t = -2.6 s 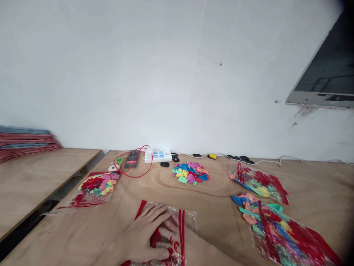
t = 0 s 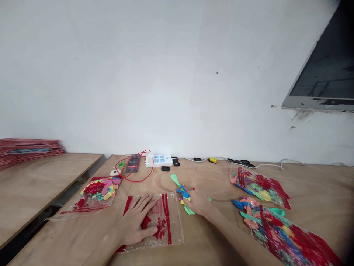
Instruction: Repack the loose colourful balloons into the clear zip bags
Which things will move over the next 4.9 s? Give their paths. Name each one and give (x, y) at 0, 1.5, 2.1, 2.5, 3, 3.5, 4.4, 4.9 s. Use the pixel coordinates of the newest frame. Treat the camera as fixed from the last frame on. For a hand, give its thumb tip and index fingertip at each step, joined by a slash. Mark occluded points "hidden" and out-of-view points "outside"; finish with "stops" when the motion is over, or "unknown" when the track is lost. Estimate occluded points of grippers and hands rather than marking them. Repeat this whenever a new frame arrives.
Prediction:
clear zip bag with red print: (150, 221) (150, 221) (150, 221) (152, 222) (153, 224) (154, 226) (154, 228) (155, 232)
pile of loose colourful balloons: (185, 197) (203, 209) (205, 204) stops
mint green balloon: hidden (193, 226) (193, 226) (194, 224) (198, 223) (197, 224) (184, 221) (177, 224)
left hand: (154, 230)/(158, 200) (155, 231)/(159, 201) (156, 231)/(160, 202) (158, 222)/(161, 211) (156, 216)/(161, 213) (158, 220)/(164, 217) (159, 222)/(165, 217) (160, 224)/(165, 223)
right hand: (183, 198)/(184, 193) (191, 206)/(186, 196) (193, 226)/(193, 224) (195, 219)/(194, 225) (195, 212)/(193, 216) (193, 213)/(192, 214) (188, 229)/(181, 231) unknown

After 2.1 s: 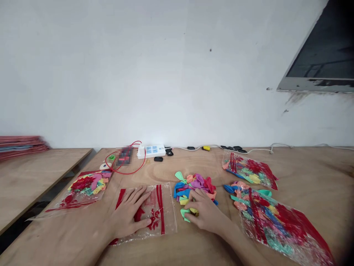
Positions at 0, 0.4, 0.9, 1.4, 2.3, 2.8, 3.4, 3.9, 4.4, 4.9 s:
clear zip bag with red print: (144, 213) (144, 213) (144, 215) (146, 217) (145, 219) (146, 223) (147, 226) (149, 226) (148, 227) (153, 233)
mint green balloon: (185, 214) (186, 211) (189, 211) (188, 212) (173, 211) (165, 216) (153, 224) stops
left hand: (148, 220)/(152, 193) (150, 213)/(154, 201) (147, 207)/(152, 204) (149, 211)/(155, 208) (150, 213)/(156, 208) (150, 215)/(156, 214) (152, 214)/(156, 214) (152, 215)/(156, 216) (145, 219)/(150, 192) (148, 239)/(156, 198)
right hand: (185, 213)/(185, 212) (186, 207)/(185, 212) (187, 200)/(185, 204) (185, 201)/(184, 202) (179, 217)/(172, 219) unknown

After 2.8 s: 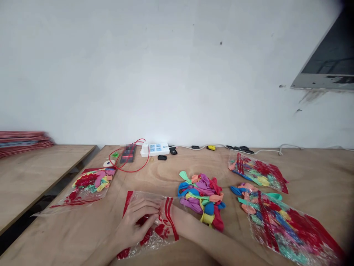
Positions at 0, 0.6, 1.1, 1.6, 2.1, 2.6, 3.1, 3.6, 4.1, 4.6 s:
clear zip bag with red print: (150, 223) (151, 226) (153, 227) (152, 227) (157, 233) (157, 229) (157, 229) (156, 231) (157, 233) (158, 233)
mint green balloon: (172, 219) (160, 228) stops
purple balloon: hidden hidden (203, 179) (203, 179) (206, 177) (205, 183) (207, 181) (182, 213) (148, 216) (145, 215)
left hand: (154, 215)/(161, 215) (156, 214)/(161, 215) (156, 215)/(160, 217) (149, 219)/(154, 191) (152, 239)/(160, 198) (152, 220)/(161, 204) (150, 218)/(154, 193) (151, 219)/(154, 192) (151, 221)/(154, 194) (151, 216)/(156, 199)

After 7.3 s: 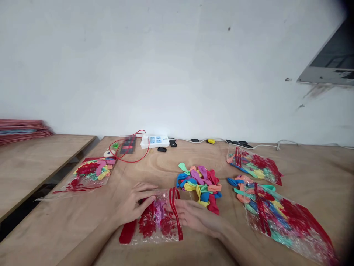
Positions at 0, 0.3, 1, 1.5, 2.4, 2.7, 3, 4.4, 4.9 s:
pink balloon: hidden hidden hidden hidden hidden hidden hidden (215, 170) (197, 182)
left hand: (153, 197)/(161, 194) (152, 194)/(160, 188) (144, 189)/(150, 178) (139, 184)/(142, 173) (140, 184)/(142, 173) (140, 184)/(142, 173) (139, 183)/(141, 173) (146, 195)/(150, 177) (158, 209)/(167, 198)
right hand: (182, 205)/(168, 206) (195, 184)/(187, 182) (201, 182)/(201, 177) (207, 173)/(205, 174) (214, 169)/(212, 173) (211, 171)/(209, 169) (205, 176)/(200, 173) (214, 171)/(211, 171) (195, 186)/(195, 187)

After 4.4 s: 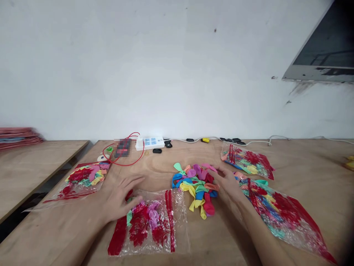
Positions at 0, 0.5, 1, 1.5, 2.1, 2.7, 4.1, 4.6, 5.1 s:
clear zip bag with red print: (149, 222) (151, 222) (150, 220) (146, 217) (149, 217) (147, 213) (147, 212) (149, 214) (150, 209)
pink balloon: (209, 168) (190, 182) (158, 212) (156, 211) stops
yellow balloon: (188, 188) (188, 188) (188, 188) (188, 188) (188, 188) (188, 188) (188, 192) (188, 190) (178, 201)
left hand: (141, 197)/(145, 179) (154, 211)/(162, 199) (150, 201)/(160, 195) (155, 241)/(157, 187) (155, 243)/(158, 188) (153, 216)/(159, 197) (149, 205)/(157, 194) (148, 203)/(157, 196) (153, 205)/(159, 202)
right hand: (208, 169)/(206, 170) (190, 185)/(190, 187) (165, 211)/(166, 216) (148, 201)/(143, 200) (184, 181)/(177, 181) (212, 205)/(201, 210) (207, 208)/(193, 208) (203, 197)/(194, 187) (193, 189)/(184, 196)

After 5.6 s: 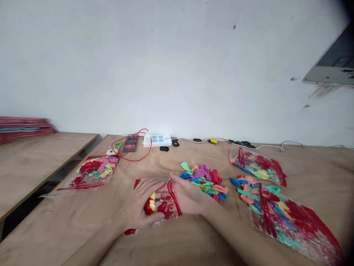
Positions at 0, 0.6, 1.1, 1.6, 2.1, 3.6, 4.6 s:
yellow balloon: (152, 203) (158, 198) stops
yellow balloon: hidden (193, 189) (193, 189) (192, 188) (200, 174) (164, 194) (164, 194)
left hand: (162, 212)/(165, 184) (150, 212)/(154, 175) (148, 203)/(152, 175) (147, 198)/(151, 175) stops
right hand: (167, 173)/(154, 190) (201, 178)/(194, 175) (208, 196)/(198, 199) (198, 192)/(190, 189) (217, 175)/(202, 171) (205, 173)/(199, 170) (212, 175)/(206, 168)

